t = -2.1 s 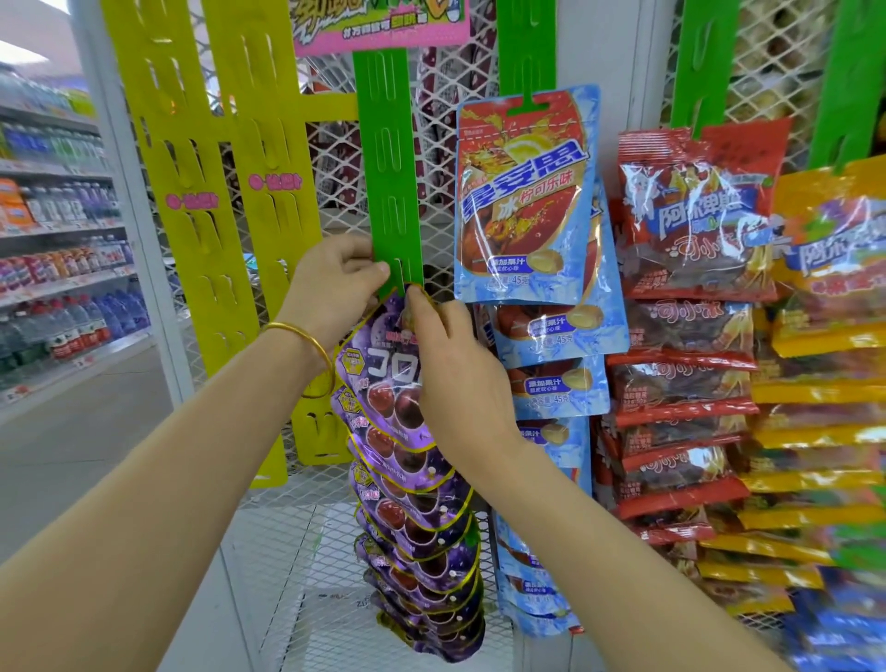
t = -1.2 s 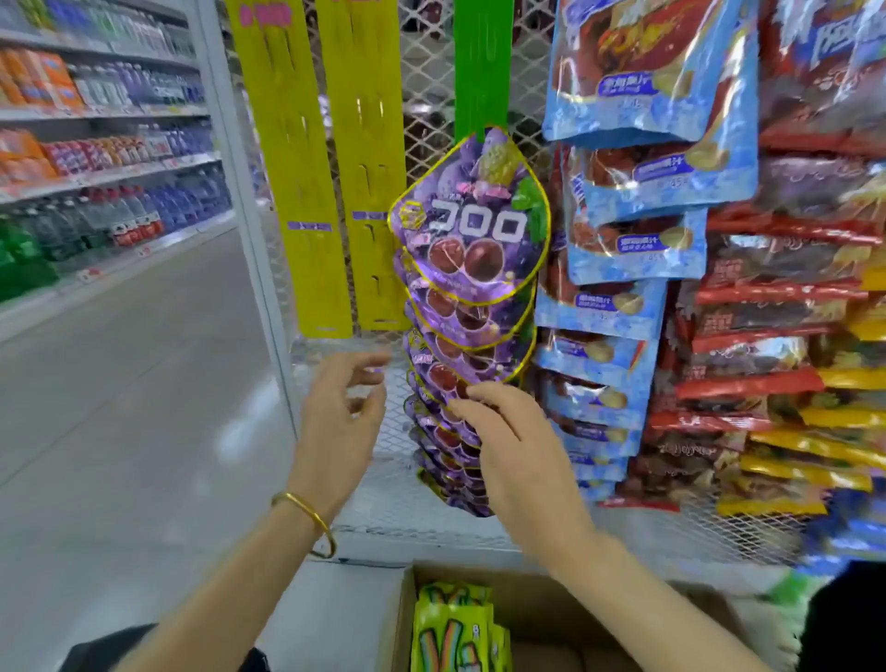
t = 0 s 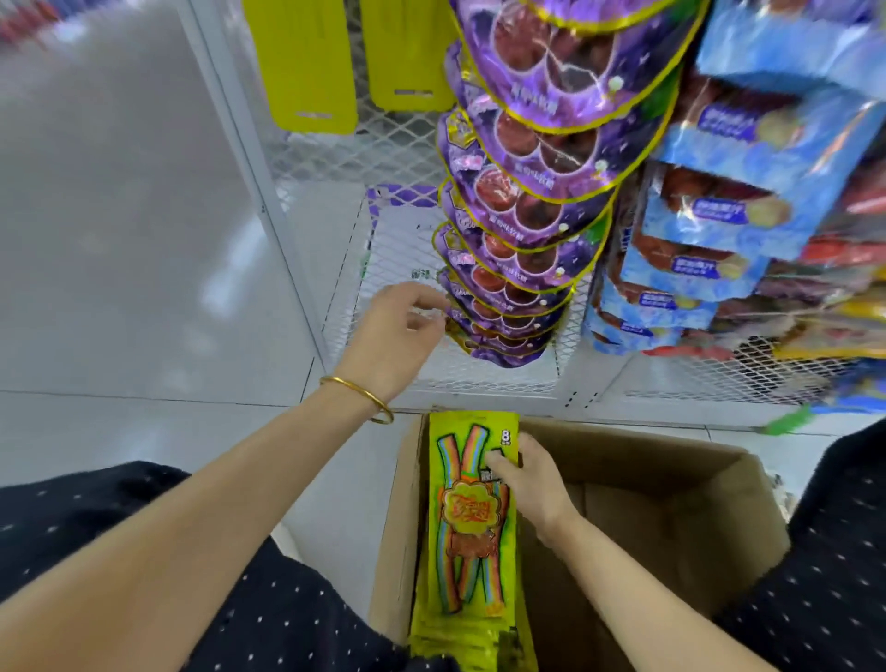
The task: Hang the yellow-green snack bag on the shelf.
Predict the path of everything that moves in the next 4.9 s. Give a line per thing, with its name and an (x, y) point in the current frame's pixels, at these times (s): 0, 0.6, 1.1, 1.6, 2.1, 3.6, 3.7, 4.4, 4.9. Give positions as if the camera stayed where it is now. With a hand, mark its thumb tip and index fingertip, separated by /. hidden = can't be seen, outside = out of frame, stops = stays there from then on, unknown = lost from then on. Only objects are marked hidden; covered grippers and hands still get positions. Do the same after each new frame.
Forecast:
yellow-green snack bag: (471, 510) (503, 271) (490, 220) (548, 286) (385, 199) (382, 224) (385, 226) (393, 222) (407, 238)
yellow plastic hanging strip: (408, 49) (408, 49) outside outside outside outside outside outside outside
left hand: (439, 314)/(451, 302) (395, 28)/outside outside/(313, 44) (324, 22)/(348, 22) (304, 8)/(347, 45) outside/(361, 25) outside/(342, 13) outside/(363, 18) outside/(369, 41)
right hand: (485, 453)/(485, 452) (513, 176)/(490, 34) (520, 152)/(489, 14) (586, 169)/(536, 100) (435, 95)/outside (412, 115)/outside (413, 113)/outside (400, 71)/outside (405, 78)/outside

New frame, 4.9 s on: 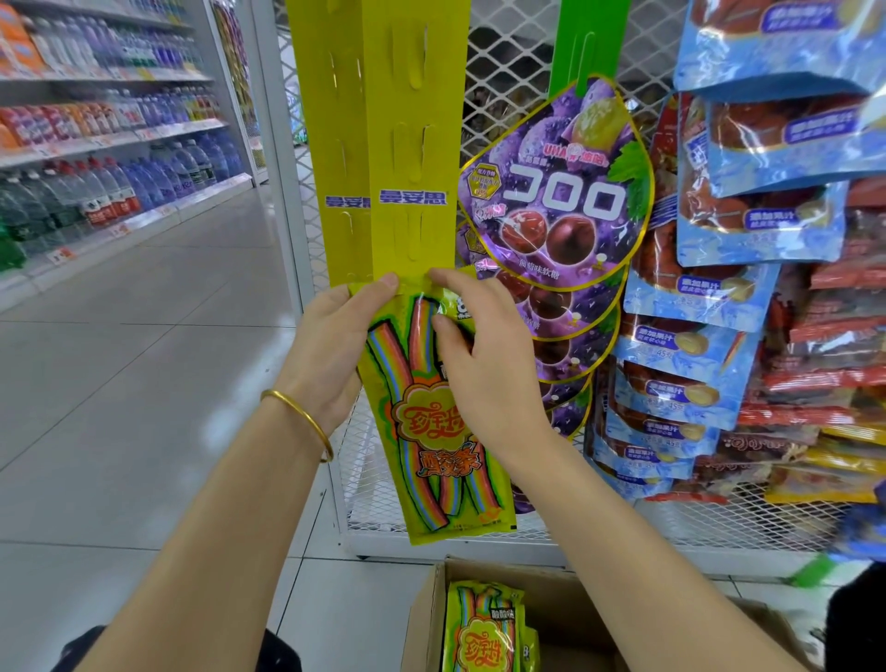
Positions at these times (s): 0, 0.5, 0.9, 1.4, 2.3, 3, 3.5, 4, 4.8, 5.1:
yellow-green snack bag: (435, 413) (428, 414) (429, 405) (436, 383) (467, 389) stops
yellow plastic hanging strip: (414, 132) (414, 133) (418, 129) (434, 124) outside outside outside outside (449, 46) (449, 46)
left hand: (399, 273)/(412, 285) (398, 282)/(410, 283) (391, 297)/(404, 292) (410, 284)/(403, 267) outside outside outside outside outside (461, 387)/(465, 357)
right hand: (437, 314)/(428, 268) (442, 328)/(439, 282) (437, 336)/(464, 276) (459, 338)/(479, 271) outside outside outside outside outside (488, 405)/(489, 373)

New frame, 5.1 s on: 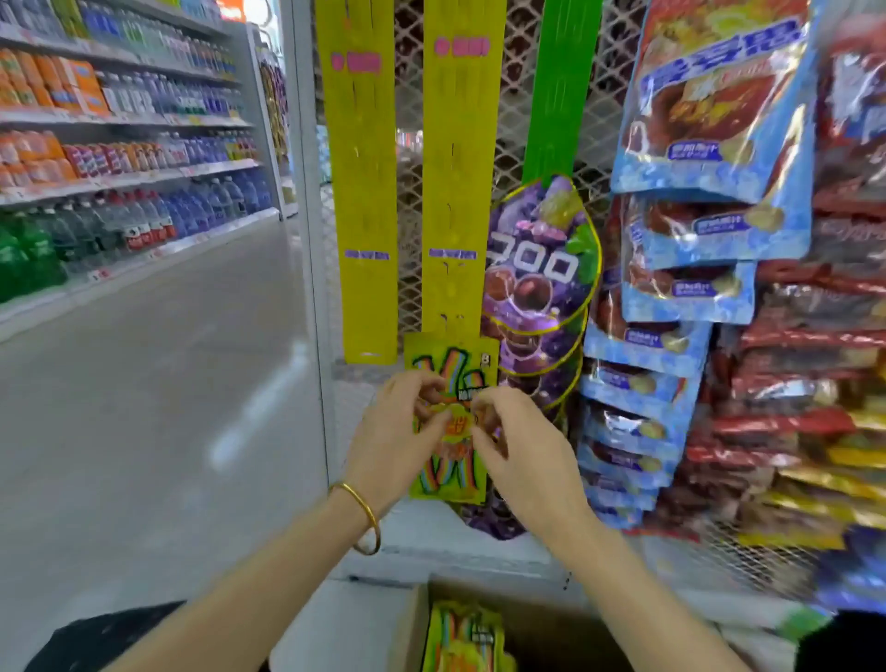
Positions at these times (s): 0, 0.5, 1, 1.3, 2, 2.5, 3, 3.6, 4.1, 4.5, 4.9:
yellow-green snack bag: (464, 646) (464, 646) (459, 647) (460, 645) (472, 498) (452, 348) (457, 355) (448, 365) (448, 371) (447, 400) (447, 400)
yellow plastic hanging strip: (460, 139) (460, 139) (460, 139) (460, 139) (460, 139) (466, 105) (466, 109) (463, 111) stops
left hand: (446, 410)/(450, 384) (446, 556)/(451, 552) (458, 530)/(464, 529) (449, 532)/(455, 526) (455, 398)/(458, 400) (438, 224)/(427, 221) (446, 248)/(447, 245) (435, 275)/(435, 247) (430, 297)/(420, 258) (437, 478)/(420, 445) (444, 526)/(433, 497)
right hand: (466, 426)/(469, 399) (486, 656)/(508, 645) (477, 607)/(497, 624) (484, 606)/(485, 616) (478, 428)/(495, 414) (477, 274)/(477, 249) (481, 284)/(477, 243) (480, 308)/(482, 258) (502, 331)/(510, 281) (499, 567)/(494, 563) (486, 670)/(503, 666)

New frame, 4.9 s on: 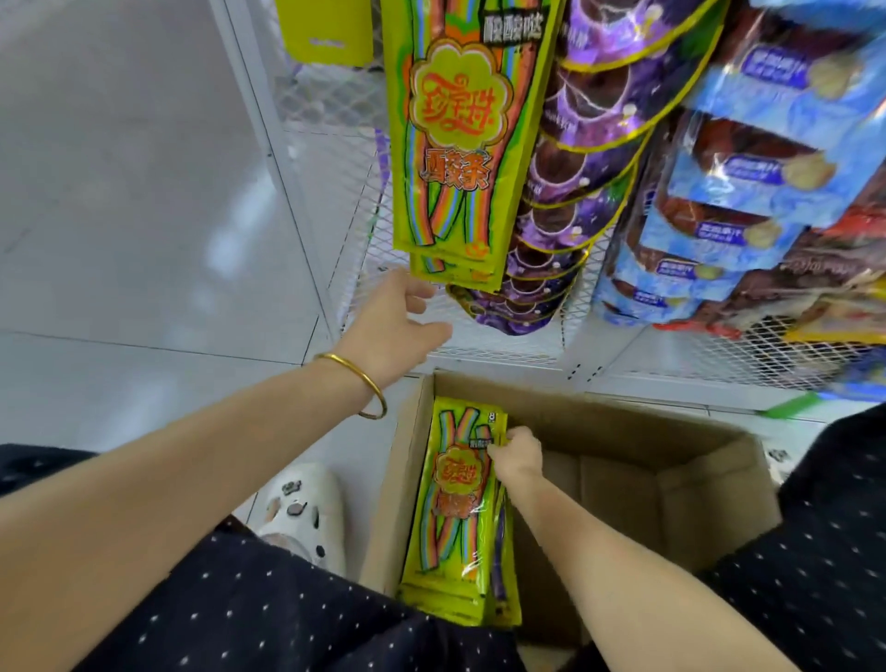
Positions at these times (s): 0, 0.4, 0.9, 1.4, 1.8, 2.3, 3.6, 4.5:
yellow-green snack bag: (457, 488) (456, 487) (455, 488) (496, 467) (506, 381) (535, 140) (475, 51) (465, 29)
left hand: (450, 320)/(435, 287) (444, 317)/(430, 288) (446, 318)/(434, 290) (457, 355)/(442, 305) (471, 281)/(462, 284) outside outside (434, 178)/(441, 119)
right hand: (488, 443)/(503, 440) (482, 457)/(510, 453) (464, 480)/(484, 483) (501, 447)/(509, 448) (529, 356)/(564, 348) outside outside (517, 220)/(504, 187)

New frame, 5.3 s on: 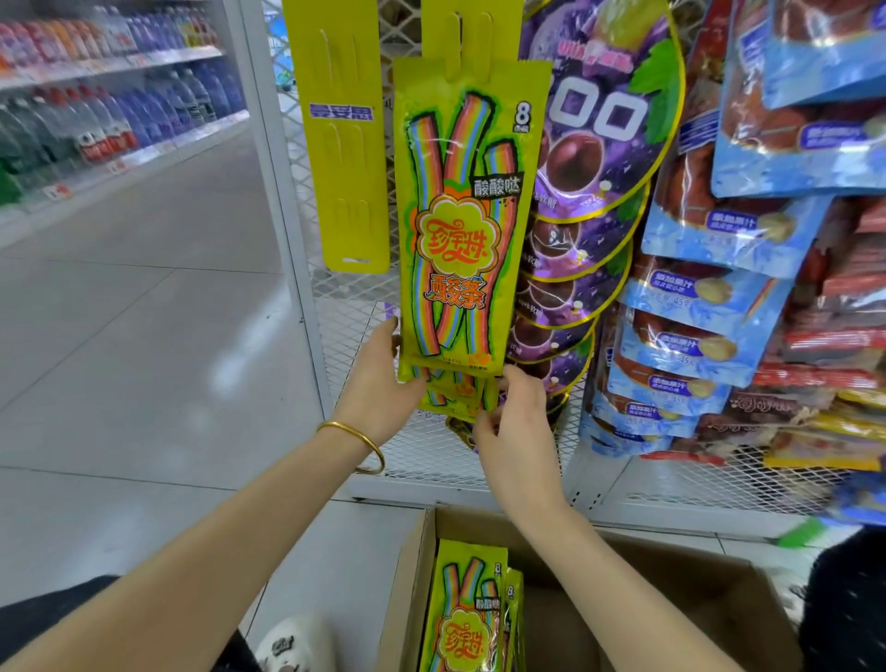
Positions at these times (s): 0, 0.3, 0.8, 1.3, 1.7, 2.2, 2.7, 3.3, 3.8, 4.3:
yellow-green snack bag: (464, 623) (464, 623) (460, 659) (457, 656) (486, 574) (553, 355) (502, 26) (491, 98) (471, 110) (465, 269)
yellow plastic hanging strip: (471, 25) (471, 25) (471, 25) (471, 25) (471, 25) (471, 25) (471, 25) outside outside hidden
left hand: (429, 371)/(428, 323) (425, 384)/(438, 341) (421, 464)/(415, 427) (430, 469)/(428, 436) (459, 492)/(443, 453) (478, 229)/(483, 230) outside outside outside (449, 428)/(458, 393)
right hand: (483, 411)/(494, 365) (489, 411)/(501, 364) (495, 605)/(502, 591) (470, 594)/(482, 593) (496, 524)/(486, 523) (537, 284)/(528, 251) outside outside (515, 58)/outside (506, 492)/(497, 478)

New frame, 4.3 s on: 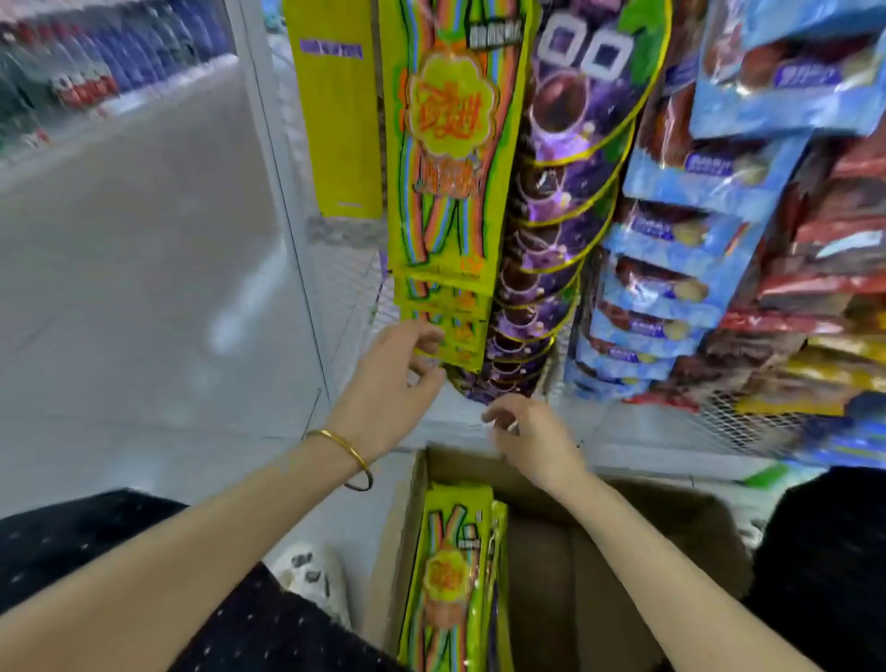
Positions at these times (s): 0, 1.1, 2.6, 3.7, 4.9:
yellow-green snack bag: (448, 582) (470, 482) outside (453, 57) (441, 198)
left hand: (438, 364)/(446, 332) (448, 412)/(439, 373) outside outside (433, 383)/(443, 362)
right hand: (491, 428)/(483, 416) (489, 446)/(482, 445) outside outside (472, 525)/(483, 514)

